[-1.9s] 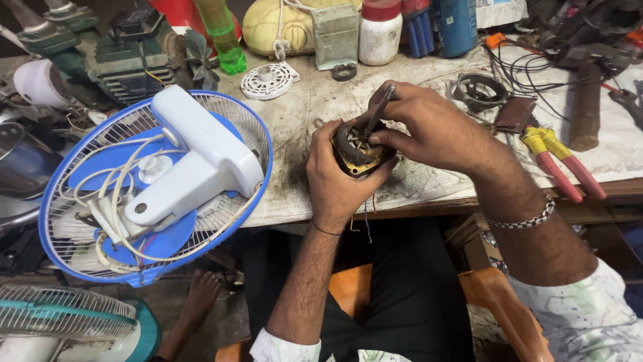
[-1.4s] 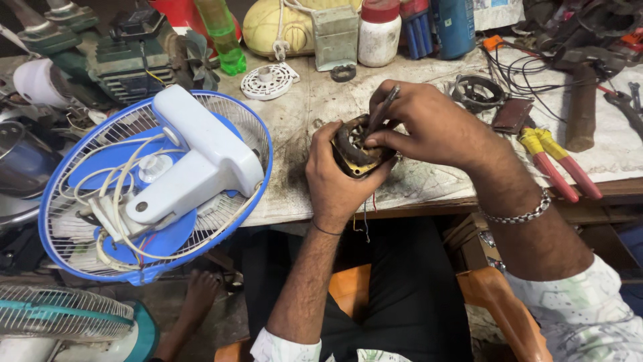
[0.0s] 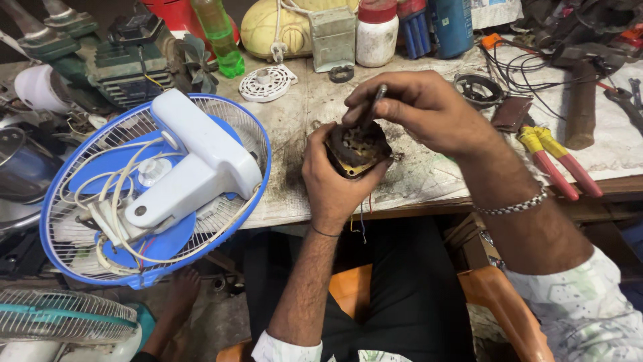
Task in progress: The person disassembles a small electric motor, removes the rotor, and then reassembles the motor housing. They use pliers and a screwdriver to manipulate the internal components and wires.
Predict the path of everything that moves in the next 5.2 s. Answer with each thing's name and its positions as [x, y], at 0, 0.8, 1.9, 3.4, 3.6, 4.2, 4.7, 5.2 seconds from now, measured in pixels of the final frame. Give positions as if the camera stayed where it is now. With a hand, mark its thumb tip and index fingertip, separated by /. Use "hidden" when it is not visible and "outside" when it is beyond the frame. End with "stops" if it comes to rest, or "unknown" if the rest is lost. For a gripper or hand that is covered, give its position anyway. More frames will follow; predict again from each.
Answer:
small electric motor with shaft: [359, 148] [333, 141] [355, 135] [356, 134] [355, 132] [356, 135] [351, 137] [350, 137]
pliers with red and yellow handles: [553, 155] [553, 155] [591, 106] [408, 60] [406, 65] [487, 122] stops
left hand: [386, 161]/[334, 126] [343, 154]/[314, 119] [374, 142]/[348, 119] [374, 142]/[349, 122] [371, 142]/[347, 123] [376, 143]/[332, 106] [372, 145]/[330, 111] [371, 144]/[329, 111]
right hand: [377, 112]/[355, 105] [359, 84]/[344, 63] [576, 122]/[605, 105] [435, 69]/[406, 33] [435, 71]/[408, 37] [402, 96]/[395, 71] [349, 87]/[350, 77] [341, 89]/[346, 74]

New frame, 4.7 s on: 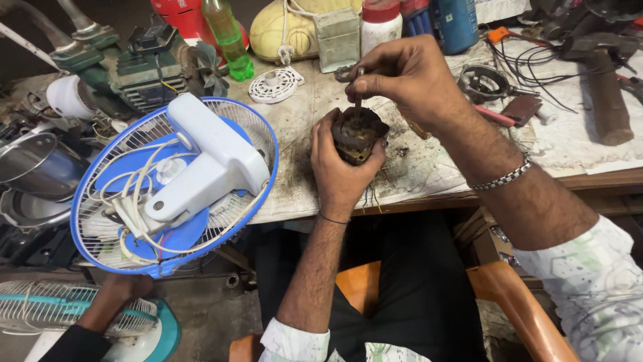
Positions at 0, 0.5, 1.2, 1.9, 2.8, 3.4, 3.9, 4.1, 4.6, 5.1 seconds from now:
right hand: [354, 86]/[355, 76] [345, 88]/[351, 73] [353, 80]/[343, 78] [352, 84]/[351, 76] [350, 80]/[344, 77] [340, 73]/[337, 83] [358, 68]/[347, 73] [354, 69]/[348, 73] [347, 76]/[341, 74] [350, 76]/[343, 74]

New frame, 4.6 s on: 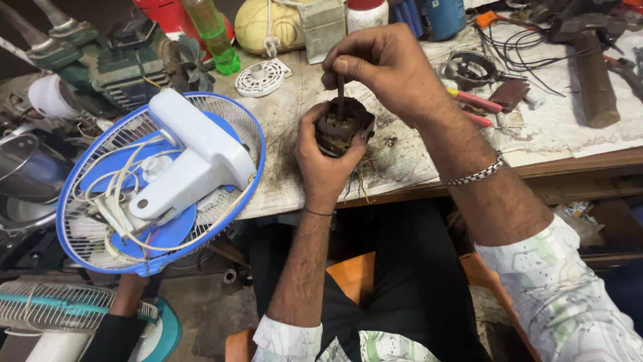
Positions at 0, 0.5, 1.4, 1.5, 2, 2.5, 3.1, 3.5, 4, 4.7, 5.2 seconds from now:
round metal motor end cover: [470, 69] [470, 69] [470, 69] [470, 69] [470, 69] [470, 69] [465, 70] [472, 59] [468, 24] [438, 50] [343, 57]
left hand: [357, 136]/[326, 106] [359, 137]/[326, 104] [357, 136]/[326, 107] [354, 135]/[328, 105] [320, 138]/[324, 104] [310, 131]/[328, 100] [365, 139]/[327, 104] stops
right hand: [333, 66]/[328, 65] [336, 66]/[329, 64] [337, 67]/[326, 57] [336, 64]/[326, 60] [335, 64]/[330, 62] [379, 102]/[371, 86] [465, 89]/[468, 66] [477, 45]/[477, 36] outside [422, 83]/[441, 25] [345, 96]/[352, 8]

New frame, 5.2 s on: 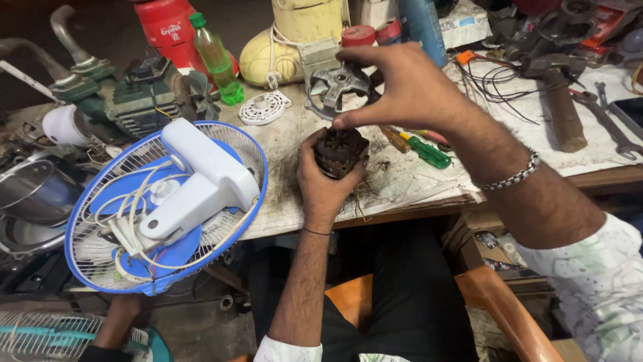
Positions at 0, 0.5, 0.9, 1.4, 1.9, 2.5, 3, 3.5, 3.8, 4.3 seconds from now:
pliers with red and yellow handles: [430, 137] [430, 137] [430, 137] [430, 137] [430, 137] [430, 137] [430, 137] [430, 137] [430, 137] [419, 107]
round metal motor end cover: [340, 90] [337, 91] [337, 90] [343, 106] [337, 140] [339, 142] [336, 142] [344, 141] [344, 141] [339, 145]
left hand: [361, 163]/[323, 132] [363, 162]/[326, 132] [365, 161]/[326, 133] [366, 160]/[313, 127] [367, 162]/[309, 127] [368, 161]/[311, 126] [368, 160]/[310, 127] [373, 165]/[322, 121] [363, 163]/[321, 123] [355, 164]/[320, 127]
right hand: [341, 124]/[346, 48] [337, 129]/[346, 54] [337, 128]/[347, 57] [339, 141]/[339, 79] [338, 170]/[333, 113] [337, 155]/[329, 117] [331, 159]/[320, 119] [335, 155]/[321, 104] [408, 118]/[411, 105] [415, 118]/[420, 91]

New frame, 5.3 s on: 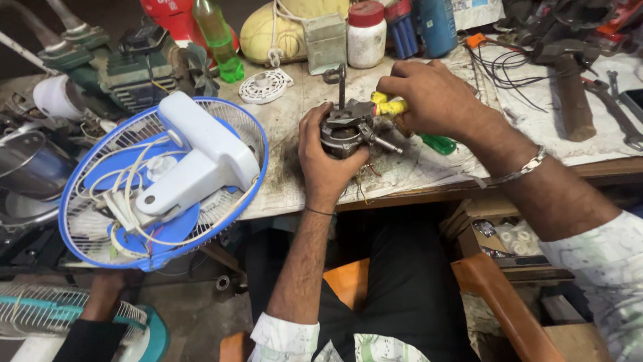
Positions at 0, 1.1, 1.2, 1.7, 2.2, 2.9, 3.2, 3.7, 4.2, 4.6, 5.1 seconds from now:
small electric motor with shaft: [344, 135] [346, 133] [347, 135] [347, 131] [346, 131] [347, 131] [348, 131] [347, 130] [346, 131] [347, 132] [371, 121]
pliers with red and yellow handles: [390, 107] [378, 108] [380, 111] [404, 63] [393, 84] [382, 77] [418, 55] [380, 115] [384, 113] [393, 109] [446, 83]
round metal motor end cover: [345, 126] [346, 124] [347, 128] [347, 123] [347, 122] [348, 123] [350, 122] [347, 123] [347, 123] [348, 123] [375, 113]
left hand: [362, 148]/[327, 106] [369, 143]/[328, 104] [370, 145]/[330, 103] [372, 145]/[302, 100] [371, 146]/[297, 102] [371, 147]/[301, 102] [375, 144]/[303, 101] [375, 144]/[304, 101] [375, 145]/[303, 102] [375, 147]/[303, 101] [390, 142]/[350, 93]
right hand: [404, 115]/[384, 93] [398, 120]/[380, 107] [402, 111]/[386, 96] [417, 85]/[417, 65] [397, 107]/[398, 87] [386, 94]/[368, 76] [420, 75]/[408, 56] [404, 122]/[391, 108] [400, 121]/[392, 106] [406, 120]/[392, 104] [427, 103]/[445, 74]

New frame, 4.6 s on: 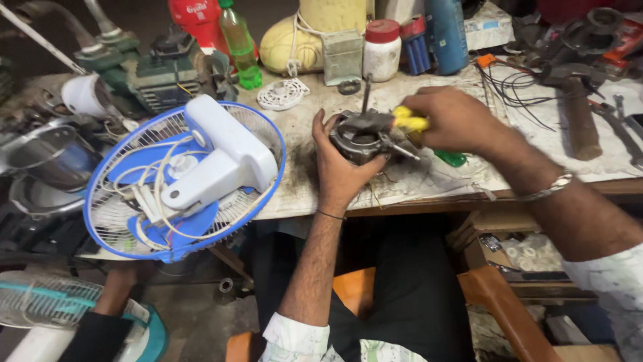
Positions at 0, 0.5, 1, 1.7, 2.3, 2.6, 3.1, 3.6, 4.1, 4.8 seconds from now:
small electric motor with shaft: [359, 141] [382, 132] [360, 145] [348, 143] [349, 140] stops
pliers with red and yellow handles: [407, 121] [458, 99] [459, 104] stops
round metal motor end cover: [360, 133] [386, 124] [360, 130] [339, 135] stops
left hand: [385, 157]/[318, 109] [400, 153]/[363, 104] [374, 160]/[341, 122] [366, 155]/[324, 118] [350, 152]/[325, 124] [353, 152]/[331, 126] [351, 152]/[331, 125] stops
right hand: [417, 133]/[403, 116] [437, 117]/[455, 90] [458, 121]/[468, 101] [456, 120]/[464, 112] [403, 134]/[402, 123] [366, 147]/[367, 138] [364, 153]/[365, 146] [367, 154]/[377, 142] [359, 154]/[377, 148] [357, 154]/[367, 147]

